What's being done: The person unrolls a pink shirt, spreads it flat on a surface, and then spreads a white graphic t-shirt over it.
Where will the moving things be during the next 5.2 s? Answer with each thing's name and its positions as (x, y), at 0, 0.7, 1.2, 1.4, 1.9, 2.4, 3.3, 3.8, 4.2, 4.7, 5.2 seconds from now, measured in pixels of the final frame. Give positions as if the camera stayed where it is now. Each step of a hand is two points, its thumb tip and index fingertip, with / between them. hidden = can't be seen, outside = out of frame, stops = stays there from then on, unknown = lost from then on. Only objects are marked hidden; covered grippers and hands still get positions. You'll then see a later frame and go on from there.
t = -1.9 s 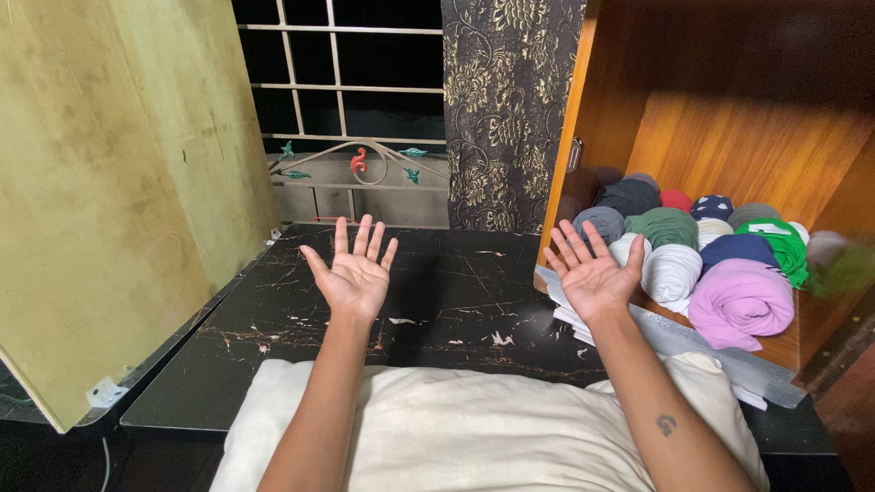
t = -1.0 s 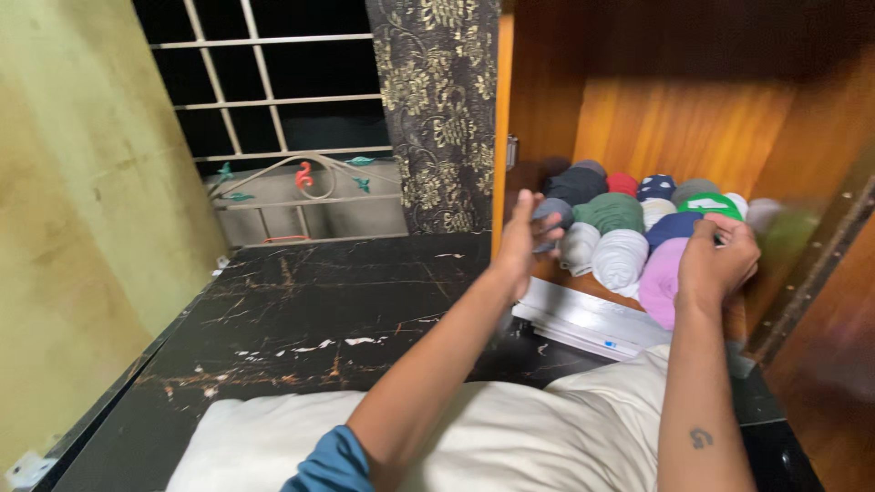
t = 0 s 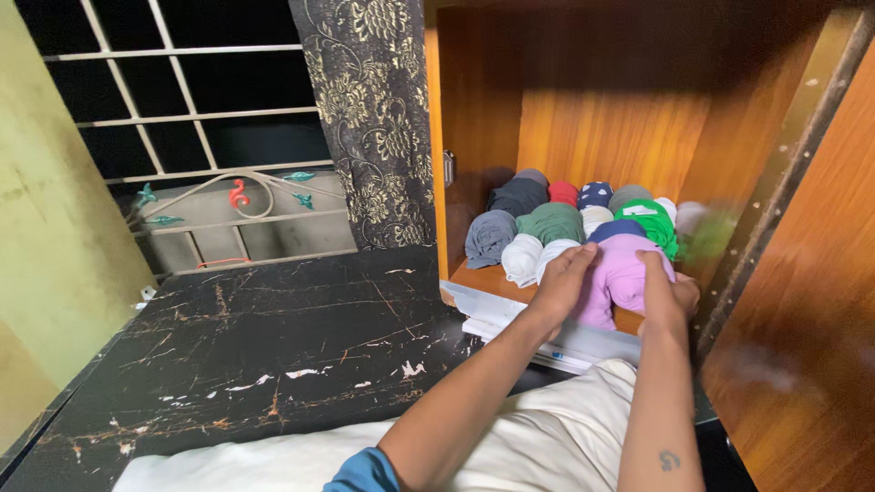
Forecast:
pink DKNY t-shirt: (626, 276) (453, 225) (321, 204) (324, 254) (328, 297) (331, 301) (322, 306) (330, 305) (336, 304) (340, 318) (325, 308)
left hand: (591, 248)/(603, 257) (415, 197)/(432, 190) (275, 185)/(304, 180) (280, 233)/(310, 227) (292, 276)/(313, 269) (300, 294)/(291, 279) (341, 323)/(317, 261) (363, 342)/(327, 261) (307, 338)/(320, 277) (355, 361)/(332, 274) (329, 328)/(314, 265)
right hand: (641, 252)/(653, 268) (485, 198)/(463, 202) (383, 164)/(349, 180) (381, 217)/(341, 231) (363, 257)/(335, 273) (361, 284)/(378, 273) (368, 258)/(337, 284) (363, 261)/(342, 277) (360, 280)/(360, 284) (343, 301)/(363, 286) (364, 269)/(347, 276)

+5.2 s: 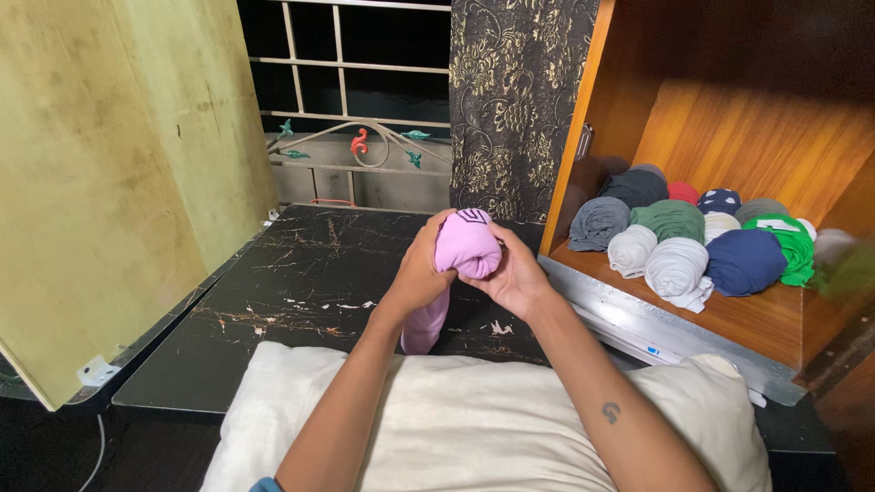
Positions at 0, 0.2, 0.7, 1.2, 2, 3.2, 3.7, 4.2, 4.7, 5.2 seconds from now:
pink DKNY t-shirt: (463, 250) (455, 245) (460, 244) (439, 245) (442, 286) (439, 305) (447, 264) (440, 271) (453, 289) (449, 286)
left hand: (451, 272)/(452, 212) (451, 262)/(444, 204) (436, 267)/(446, 208) (397, 273)/(413, 222) (442, 252)/(444, 235) (475, 263)/(460, 228) (425, 220)/(434, 214) (420, 217)/(416, 210) (466, 238)/(474, 217) (466, 247)/(456, 212)
right hand: (493, 225)/(472, 230) (494, 228)/(476, 225) (493, 225)/(460, 232) (501, 234)/(497, 226) (483, 237)/(478, 229) (486, 237)/(473, 246) (513, 223)/(508, 236) (476, 234)/(467, 241) (489, 225)/(482, 234) (486, 232)/(478, 236)

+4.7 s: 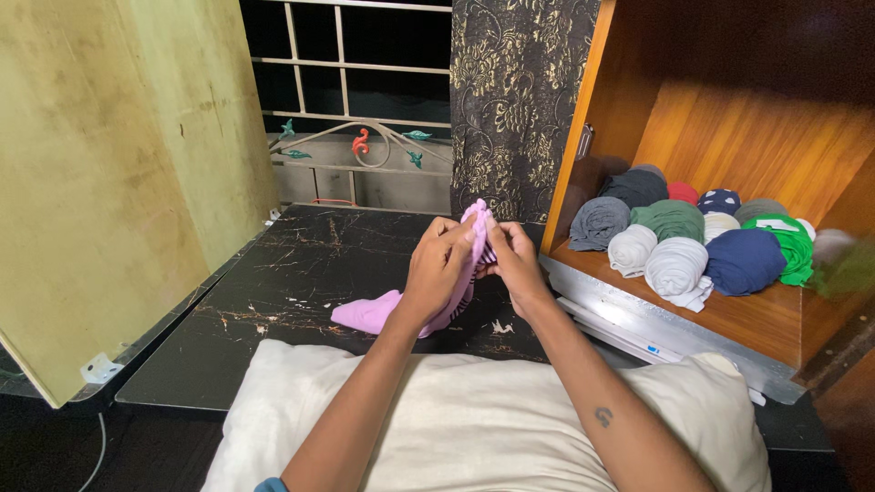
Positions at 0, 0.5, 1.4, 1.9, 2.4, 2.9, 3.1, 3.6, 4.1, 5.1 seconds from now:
pink DKNY t-shirt: (455, 287) (451, 284) (442, 274) (438, 252) (439, 263) (446, 267) (447, 268) (447, 247) (461, 187) (474, 129)
left hand: (469, 236)/(477, 215) (468, 245)/(459, 211) (433, 230)/(422, 215) (366, 209)/(364, 201) (363, 207)/(365, 200) (383, 223)/(360, 189) (363, 214)/(354, 192) (327, 164)/(319, 138) (288, 74)/(284, 59) outside
right hand: (492, 223)/(485, 232) (489, 231)/(481, 235) (508, 228)/(498, 226) (547, 225)/(539, 220) (555, 227)/(546, 221) (566, 197)/(566, 215) (545, 226)/(566, 213) (598, 200)/(582, 192) (662, 103)/(660, 99) (718, 7)/(738, 0)

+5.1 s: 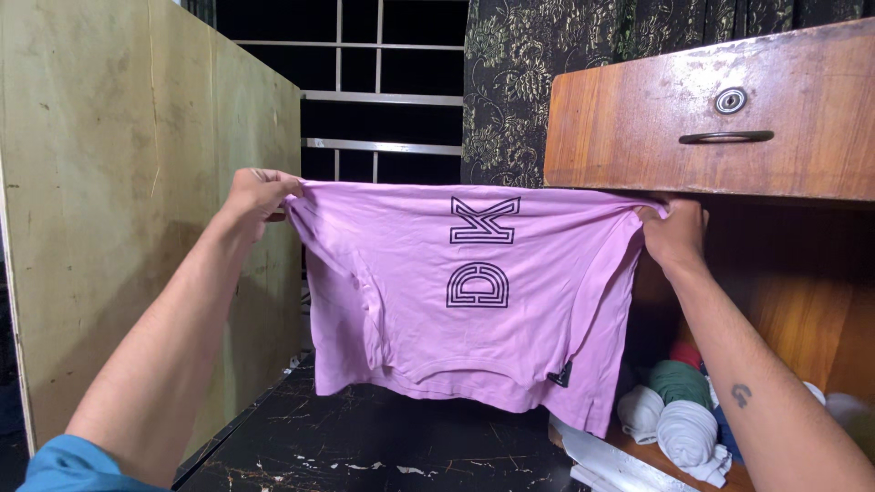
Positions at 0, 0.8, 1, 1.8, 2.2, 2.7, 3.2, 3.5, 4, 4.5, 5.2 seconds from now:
pink DKNY t-shirt: (468, 287) (462, 303) (462, 302) (462, 334) (446, 358) (426, 359) (412, 367) (417, 325) (405, 414) (407, 420) (409, 404)
left hand: (300, 188)/(303, 189) (298, 185)/(301, 180) (298, 188)/(297, 183) (313, 221)/(304, 227) (303, 257)/(297, 272) (281, 249)/(272, 262) (284, 260)/(287, 268) (277, 267)/(280, 275) (294, 371)/(297, 379) (318, 409)/(295, 418) (323, 377)/(325, 382)
right hand: (639, 207)/(652, 203) (639, 225)/(663, 181) (639, 231)/(666, 185) (623, 260)/(623, 242) (597, 301)/(597, 305) (586, 278)/(587, 284) (547, 286)/(547, 292) (536, 285)/(534, 286) (505, 386)/(507, 388) (499, 418)/(515, 430) (498, 380)/(497, 384)

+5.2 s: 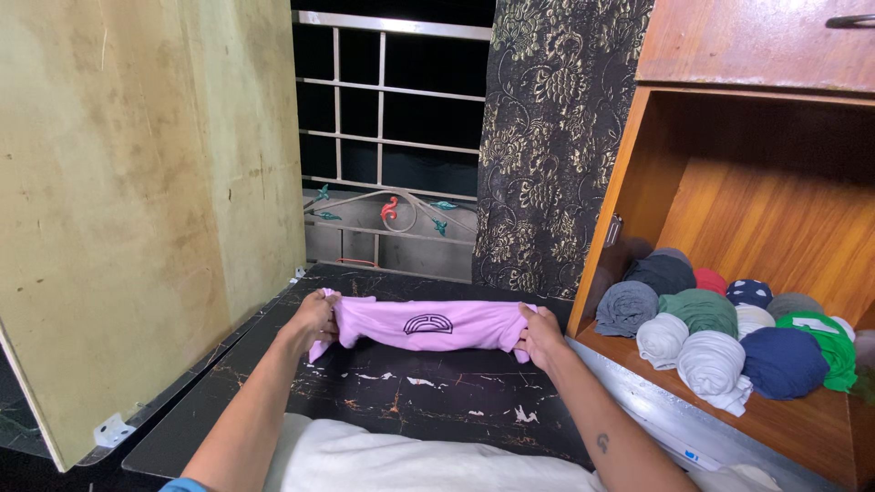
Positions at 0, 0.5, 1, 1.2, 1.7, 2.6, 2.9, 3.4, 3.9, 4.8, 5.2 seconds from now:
pink DKNY t-shirt: (427, 325) (427, 366) (424, 362) (426, 349) (426, 317) (430, 343) (439, 338) (428, 317) (435, 309) (417, 361) (418, 381)
left hand: (336, 294)/(339, 299) (345, 310)/(328, 308) (360, 428)/(373, 395) (373, 398)/(382, 367) (393, 349)/(389, 326) (389, 360)/(387, 341) (382, 362)/(390, 349) (369, 367)/(374, 348) (359, 355)/(380, 339) (362, 328)/(366, 315) (380, 343)/(361, 328)
right hand: (522, 306)/(519, 310) (517, 328)/(522, 325) (470, 423)/(473, 397) (472, 409)/(471, 375) (462, 367)/(474, 339) (442, 401)/(470, 371) (462, 392)/(474, 372) (473, 391)/(468, 360) (468, 396)/(474, 366) (456, 362)/(466, 337) (466, 359)/(485, 340)

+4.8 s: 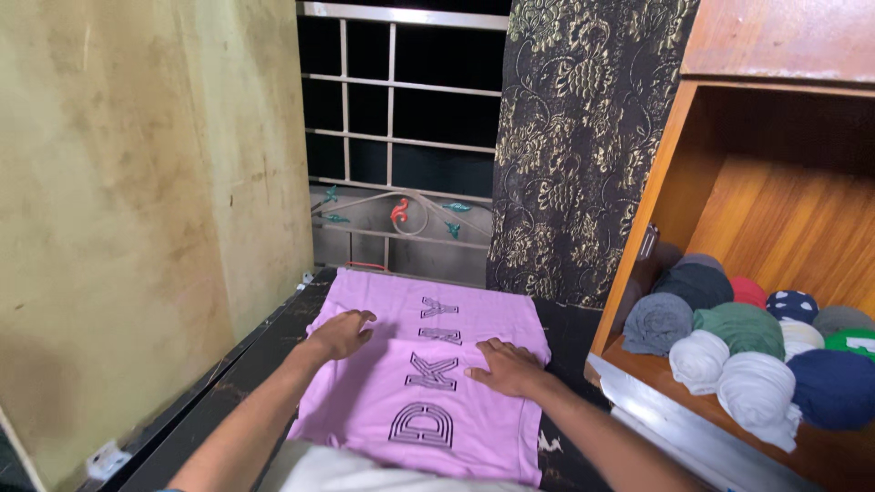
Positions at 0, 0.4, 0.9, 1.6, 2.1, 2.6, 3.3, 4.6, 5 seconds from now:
pink DKNY t-shirt: (427, 372) (427, 391) (419, 386) (427, 363) (434, 332) (434, 315) (428, 325) (440, 325) (439, 323)
left hand: (369, 335)/(373, 320) (388, 351)/(368, 334) (378, 345)/(361, 323) (383, 323)/(362, 299) (390, 297)/(386, 285) (404, 334)/(390, 311) (406, 330)/(390, 309) (408, 354)/(395, 321) (400, 367)/(387, 325)
right hand: (468, 375)/(479, 346) (479, 370)/(499, 348) (484, 363)/(509, 339) (474, 342)/(494, 316) (459, 337)/(471, 303) (448, 362)/(458, 331) (444, 351)/(455, 326) (459, 386)/(475, 347) (451, 404)/(473, 359)

